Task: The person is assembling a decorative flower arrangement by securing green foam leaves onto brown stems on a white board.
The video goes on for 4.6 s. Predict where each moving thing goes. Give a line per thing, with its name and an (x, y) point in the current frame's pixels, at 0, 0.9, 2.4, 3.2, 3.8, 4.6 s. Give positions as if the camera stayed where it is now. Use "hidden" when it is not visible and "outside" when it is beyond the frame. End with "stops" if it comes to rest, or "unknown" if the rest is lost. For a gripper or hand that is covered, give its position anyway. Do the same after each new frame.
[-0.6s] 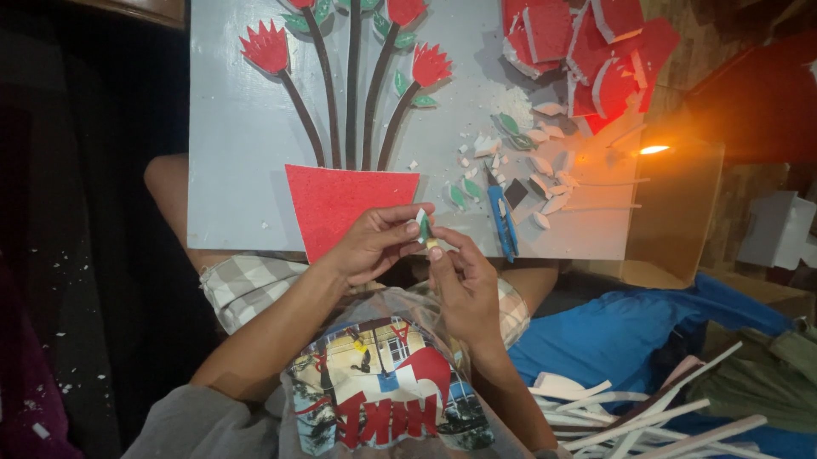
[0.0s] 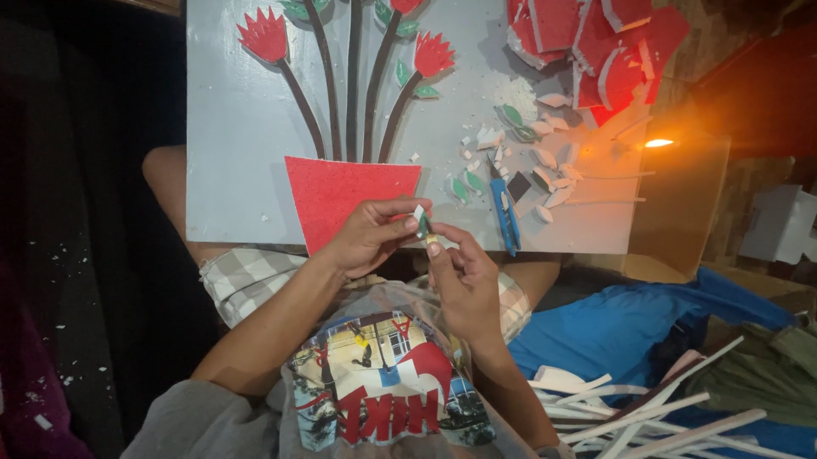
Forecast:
knife with yellowish wrapped handle: (433, 244) (429, 250) (434, 266) (438, 286) (443, 288) (436, 290)

